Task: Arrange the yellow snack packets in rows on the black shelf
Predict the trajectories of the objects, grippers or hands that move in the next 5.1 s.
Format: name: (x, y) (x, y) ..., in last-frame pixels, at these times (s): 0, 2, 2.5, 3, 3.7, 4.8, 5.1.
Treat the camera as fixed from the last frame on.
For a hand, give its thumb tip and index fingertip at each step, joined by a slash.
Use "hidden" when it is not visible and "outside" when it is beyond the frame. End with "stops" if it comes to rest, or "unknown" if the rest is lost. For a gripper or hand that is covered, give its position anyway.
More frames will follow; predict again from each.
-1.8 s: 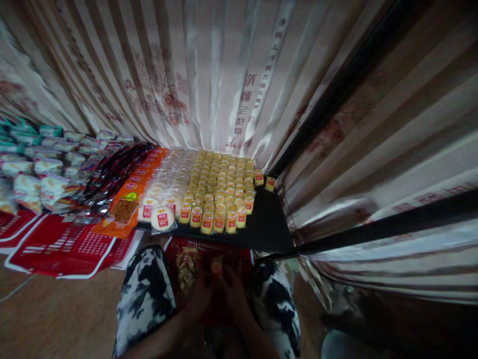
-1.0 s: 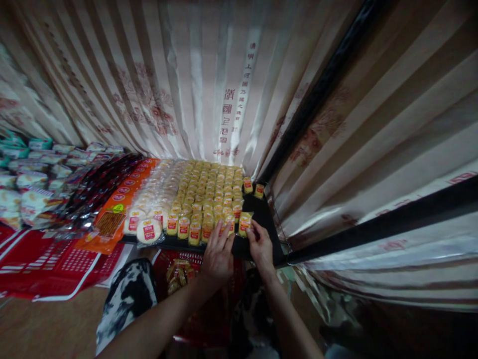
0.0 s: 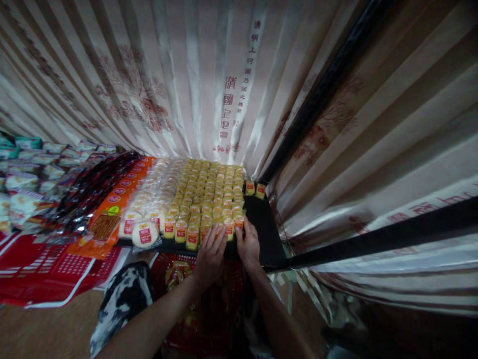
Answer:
yellow snack packet with red label: hidden hidden hidden (204, 291) (200, 299) (218, 281) (227, 277)

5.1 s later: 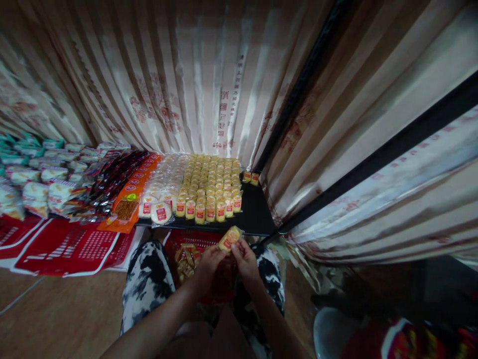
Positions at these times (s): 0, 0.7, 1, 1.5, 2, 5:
yellow snack packet with red label: (230, 238) (245, 212) (240, 210) (239, 210) (238, 206) (238, 212)
left hand: (228, 251)/(228, 250) (237, 236)/(238, 227) (234, 232)/(236, 222) (232, 232)/(236, 222) (230, 230)/(235, 222) (209, 266)/(211, 257)
right hand: (232, 244)/(230, 237) (250, 214)/(249, 207) (246, 212)/(245, 204) (240, 214)/(243, 204) (238, 211)/(246, 205) (209, 256)/(207, 262)

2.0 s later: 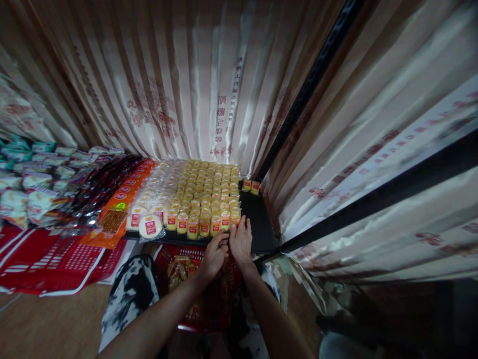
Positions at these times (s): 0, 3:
left hand: (225, 247)/(230, 237) (202, 286)/(204, 274)
right hand: (234, 225)/(243, 217) (202, 274)/(199, 280)

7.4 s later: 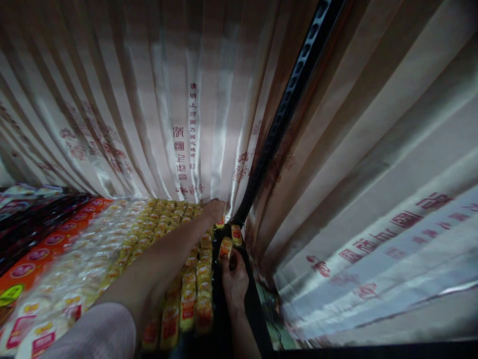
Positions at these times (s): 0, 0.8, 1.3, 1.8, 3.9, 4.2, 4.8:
yellow snack packet with red label: (225, 249) (219, 233) (219, 233) (219, 233) (217, 235) stops
left hand: (219, 212)/(224, 213) (218, 218)/(220, 216) (217, 219)/(220, 219) (219, 216)/(223, 217) (224, 224)/(222, 224) (227, 226)/(226, 222) (222, 221)/(220, 225)
right hand: (227, 254)/(231, 250) (222, 239)/(224, 230) (223, 238)/(224, 228) (218, 238)/(224, 228) (219, 237)/(221, 231) (220, 237)/(222, 228) (230, 246)/(233, 236)

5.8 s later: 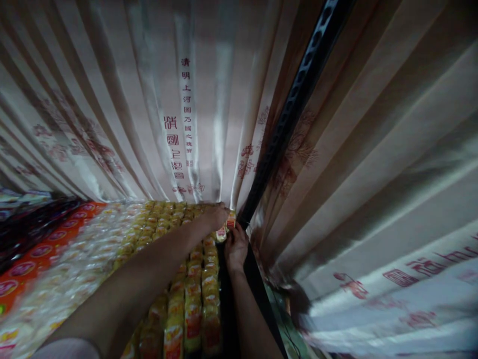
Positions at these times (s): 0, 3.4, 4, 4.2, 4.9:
left hand: (224, 217)/(226, 218) outside outside unknown
right hand: (232, 236)/(228, 227) outside outside outside unknown

